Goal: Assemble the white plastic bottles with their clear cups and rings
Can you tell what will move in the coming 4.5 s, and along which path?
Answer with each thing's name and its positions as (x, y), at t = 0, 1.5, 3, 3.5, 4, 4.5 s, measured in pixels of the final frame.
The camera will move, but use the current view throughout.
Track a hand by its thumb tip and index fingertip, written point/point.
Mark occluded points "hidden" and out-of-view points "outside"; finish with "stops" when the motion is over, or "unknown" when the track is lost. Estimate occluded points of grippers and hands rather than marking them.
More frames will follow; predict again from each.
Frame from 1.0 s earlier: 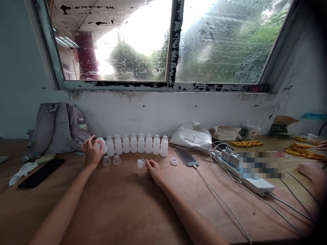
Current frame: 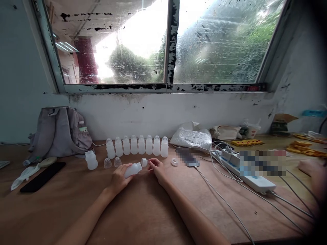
white plastic baby bottle: (133, 170) (133, 172) (139, 168) (145, 164) (145, 168) (146, 169)
white ring with clear nipple: (145, 163) (141, 165) (143, 156) (137, 157) (135, 167) (135, 169)
clear plastic cup cap: (118, 162) (118, 162) (118, 162) (118, 163) (128, 167) (128, 169)
left hand: (133, 175)/(132, 164) (135, 176)/(135, 165) (128, 166)/(130, 159) (120, 163)/(119, 158) (128, 168)/(127, 161) (130, 171)/(129, 165)
right hand: (149, 162)/(149, 161) (142, 164)/(141, 167) (141, 168)/(140, 165) (147, 161)/(147, 160) (153, 157)/(148, 164) (153, 156)/(148, 164)

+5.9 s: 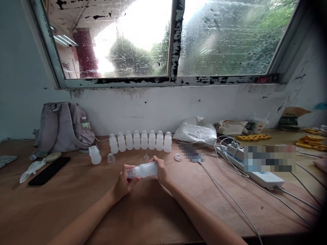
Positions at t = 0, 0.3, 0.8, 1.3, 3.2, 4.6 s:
white plastic baby bottle: (148, 170) (147, 165) (113, 147) (105, 149) stops
white ring with clear nipple: (137, 171) (137, 161) hidden hidden hidden hidden
clear plastic cup cap: (132, 173) (133, 161) (110, 136) (103, 139) stops
white screw ring: (178, 157) (178, 157) (178, 157) (178, 157) hidden (145, 168)
clear silicone nipple: (146, 157) (146, 157) (146, 157) (146, 157) (144, 169) (144, 170)
left hand: (139, 178)/(133, 169) (136, 164)/(133, 157) (113, 140)/(112, 134) (106, 141)/(105, 136) (144, 168)/(145, 167) (142, 166)/(144, 165)
right hand: (155, 156)/(150, 166) (155, 156)/(150, 161) (148, 161)/(145, 159) (148, 162)/(145, 160) unknown

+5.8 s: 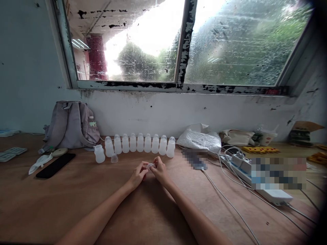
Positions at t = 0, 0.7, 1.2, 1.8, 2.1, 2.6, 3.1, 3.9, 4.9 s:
white plastic baby bottle: (100, 154) (100, 154) (118, 158) (141, 163) (140, 162) (141, 165) (140, 164) (147, 171) (144, 166)
white screw ring: (150, 167) (153, 166) (151, 163) (150, 161) (148, 161) (149, 164) (148, 163) (153, 161) (147, 159)
clear silicone nipple: (149, 167) hidden hidden hidden hidden (152, 165) (152, 164) (156, 156) (149, 155)
left hand: (148, 169)/(150, 166) (132, 157)/(134, 154) unknown
right hand: (153, 167)/(154, 164) (156, 169)/(150, 164) (151, 166)/(151, 157) (152, 162)/(152, 158) (152, 161)/(150, 158) (154, 160)/(156, 169) (152, 161)/(155, 168) (154, 158)/(151, 160) (147, 164)/(148, 158)

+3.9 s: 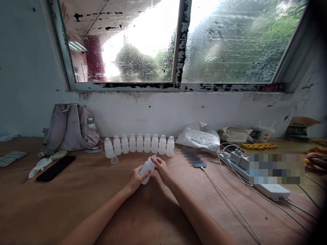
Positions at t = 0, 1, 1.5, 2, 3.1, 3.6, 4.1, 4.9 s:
white plastic baby bottle: (147, 171) (143, 166) (144, 161) (151, 159) (143, 166) (141, 164) (124, 159) (99, 152)
clear plastic cup cap: (114, 159) (114, 159) (114, 159) (113, 158) (131, 165) (129, 154) (116, 150) (98, 144)
white screw ring: (152, 161) (146, 159) (136, 154) (143, 152) (134, 165) (132, 157) hidden hidden
clear silicone nipple: (155, 156) (148, 155) (132, 150) (139, 150) hidden hidden hidden hidden
left hand: (150, 171)/(150, 170) (148, 172)/(143, 162) (140, 161)/(138, 157) (118, 156)/(115, 153) (128, 159)/(129, 165) (133, 159)/(135, 160) unknown
right hand: (153, 158)/(150, 160) (147, 164)/(148, 158) (145, 167)/(147, 161) (156, 158)/(155, 157) (148, 166)/(147, 161) (144, 168)/(145, 163) (144, 172)/(145, 163) (146, 171)/(146, 162)

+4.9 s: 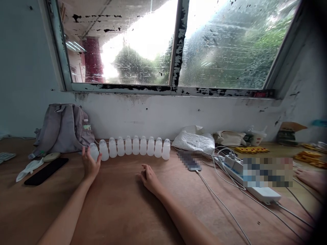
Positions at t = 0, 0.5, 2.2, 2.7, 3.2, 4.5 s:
white plastic baby bottle: (166, 151) (166, 151) (138, 168) (142, 165) (145, 163) (131, 174)
clear plastic cup cap: (167, 142) (167, 142) (128, 170) (117, 161) (113, 164) (111, 166)
left hand: (104, 155)/(93, 148) (138, 177)/(139, 170) (133, 176)/(134, 165) (119, 160)/(119, 162) (118, 166)/(115, 161) unknown
right hand: (141, 174)/(141, 165) (158, 162)/(162, 156) (146, 160)/(145, 164) unknown

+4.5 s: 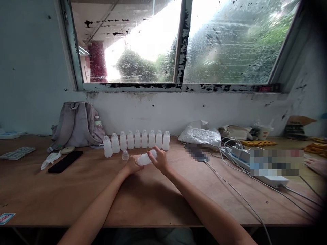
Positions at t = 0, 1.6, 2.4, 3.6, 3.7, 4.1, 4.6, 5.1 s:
white plastic baby bottle: (147, 159) (153, 155) hidden (160, 150) (162, 149) (173, 146) stops
white ring with clear nipple: hidden (144, 155) (140, 157) (141, 162) (141, 161) stops
right hand: (149, 153)/(149, 153) (159, 148)/(159, 153) unknown

